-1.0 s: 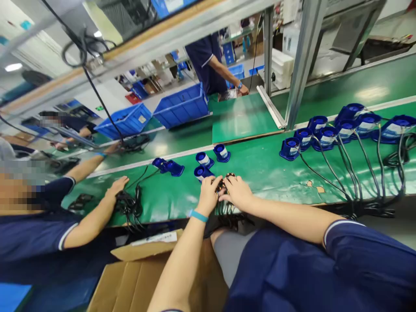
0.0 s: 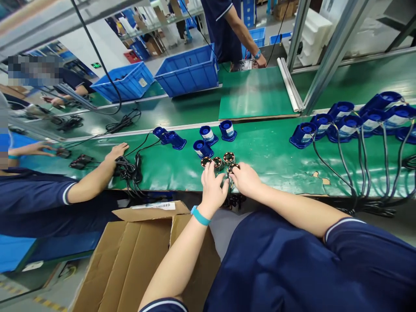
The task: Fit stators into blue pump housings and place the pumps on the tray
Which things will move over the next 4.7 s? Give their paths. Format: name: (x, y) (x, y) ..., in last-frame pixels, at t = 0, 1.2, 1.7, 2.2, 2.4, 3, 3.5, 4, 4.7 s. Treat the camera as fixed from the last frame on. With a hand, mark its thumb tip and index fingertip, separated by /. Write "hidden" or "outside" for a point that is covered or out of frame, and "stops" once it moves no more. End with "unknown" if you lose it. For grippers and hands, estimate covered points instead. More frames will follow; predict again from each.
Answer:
copper-wound stator with black cord: (233, 169) (262, 143) (283, 140) (353, 41) (265, 140) (264, 151) (262, 142) (263, 141) (276, 135)
blue pump housing: (228, 131) (229, 131) (255, 143) (263, 151) (263, 152) (263, 156) (259, 148) (260, 147) (273, 141)
left hand: (225, 180)/(225, 176) (235, 131)/(226, 117) (256, 145)/(256, 124) (270, 157)/(257, 144) (271, 156)/(261, 144) (268, 179)/(270, 181) (298, 194)/(304, 211) (300, 193)/(301, 202) (331, 226)/(312, 190)
right hand: (231, 175)/(234, 174) (259, 146)/(258, 149) (278, 150)/(278, 147) (333, 85)/(339, 71) (264, 146)/(266, 143) (276, 158)/(268, 146) (257, 150)/(259, 139) (258, 151)/(261, 140) (271, 145)/(273, 133)

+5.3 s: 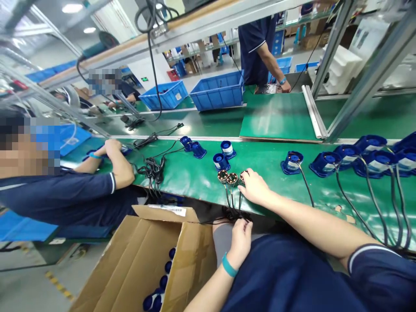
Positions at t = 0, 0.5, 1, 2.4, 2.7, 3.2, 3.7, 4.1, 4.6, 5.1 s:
copper-wound stator with black cord: (242, 179) (265, 171) (267, 168) (268, 172) (264, 170) (260, 172) (269, 166) (272, 165) (270, 155) (270, 155)
blue pump housing: (228, 150) (228, 150) (232, 150) (265, 177) (262, 176) (259, 175) (267, 170) (270, 170) (269, 160) (269, 160)
left hand: (251, 223)/(251, 228) (293, 221)/(287, 224) (237, 150)/(229, 141) (268, 190)/(260, 182) (284, 233)/(279, 232) (271, 226)/(274, 238) (294, 232)/(294, 243) (269, 234)/(271, 241) (286, 230)/(287, 234) (206, 214)/(210, 218)
right hand: (238, 185)/(241, 179) (261, 173)/(264, 175) (263, 172)/(266, 172) (277, 174)/(271, 166) (259, 181)/(263, 169) (255, 180)/(258, 168) (261, 171)/(266, 164) (262, 169)/(267, 162) (242, 174)/(242, 166) (227, 190)/(232, 182)

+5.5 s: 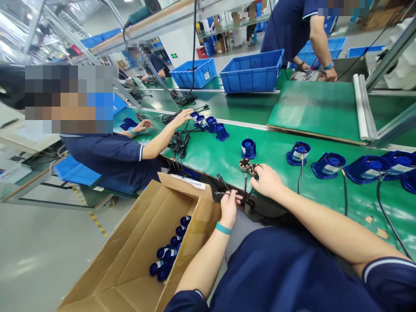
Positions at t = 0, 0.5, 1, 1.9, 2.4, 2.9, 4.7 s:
copper-wound stator with black cord: (254, 171) (259, 174) (253, 172) (271, 172) (291, 150) (271, 156) (276, 162)
blue pump housing: (248, 149) (248, 149) (248, 149) (250, 150) (266, 163) hidden (271, 164)
left hand: (235, 191)/(236, 194) (242, 202)/(240, 202) (245, 171)/(243, 162) (248, 152)/(253, 139) (276, 165)/(265, 153) (274, 171)/(266, 169) (276, 214)/(276, 221)
right hand: (253, 178)/(255, 174) (252, 181)/(256, 176) (249, 177)/(250, 178) (265, 175)/(265, 174) (284, 156)/(293, 139) (262, 161)/(268, 159) (264, 169)/(271, 162)

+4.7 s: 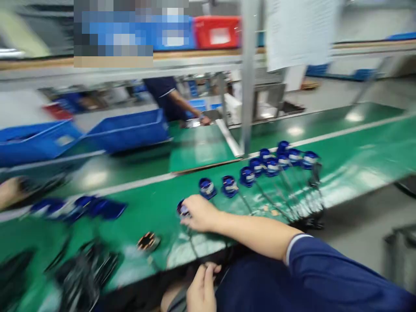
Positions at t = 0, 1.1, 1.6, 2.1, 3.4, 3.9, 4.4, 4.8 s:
copper-wound stator with black cord: (148, 242) (148, 242) (150, 244) (137, 290) (138, 235) (138, 234) (148, 234) (145, 239)
blue pump housing: hidden hidden hidden outside (145, 242) (144, 243) (146, 240) (146, 243)

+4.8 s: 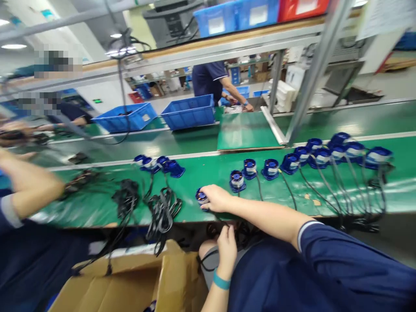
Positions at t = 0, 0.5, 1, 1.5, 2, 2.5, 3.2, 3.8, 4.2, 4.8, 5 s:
copper-wound stator with black cord: (202, 195) (203, 199) (209, 189) (214, 189) (216, 189) (223, 185) (220, 191) (227, 190) hidden hidden hidden
blue pump housing: (203, 198) (203, 201) (210, 191) (216, 193) (218, 192) (224, 189) (220, 193) (226, 193) (225, 194) stops
blue pump with bundled cord: (162, 163) (162, 163) (162, 163) (162, 163) (162, 163) (162, 163) (162, 163) (162, 163) (162, 163) (154, 168) (159, 169)
left hand: (233, 228)/(236, 231) (220, 240)/(224, 240) (228, 234)/(232, 234) (226, 226)/(230, 223) (220, 199)/(213, 180) (228, 193)/(223, 178) (223, 200)/(226, 179) (211, 201)/(219, 180) (139, 175)/(147, 165) (149, 175)/(145, 169) (155, 176)/(155, 167)
right hand: (201, 210)/(200, 195) (202, 209)/(202, 198) (208, 199)/(206, 187) (231, 188)/(232, 179) (229, 186)/(231, 178) (232, 183)/(231, 176) (246, 206)/(240, 190) (260, 184)/(260, 177) (186, 179)/(175, 168) (175, 173)/(177, 172) (181, 171)/(185, 171)

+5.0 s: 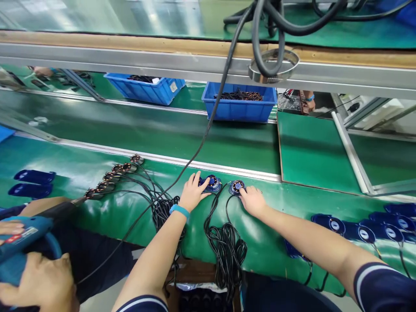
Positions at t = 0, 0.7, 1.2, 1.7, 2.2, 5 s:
blue pump with bundled cord: (237, 187) (258, 193) (258, 194) (257, 194) (262, 191) hidden
blue pump with bundled cord: (213, 184) (218, 193) (216, 195) (217, 193) (214, 190) hidden
left hand: (208, 192)/(207, 180) (205, 202)/(211, 192) (204, 218)/(206, 203) (216, 195)/(218, 185) (201, 212)/(201, 195) unknown
right hand: (241, 196)/(241, 193) (263, 207)/(263, 193) (276, 218)/(266, 203) (264, 215)/(259, 198) (263, 198)/(268, 197) unknown

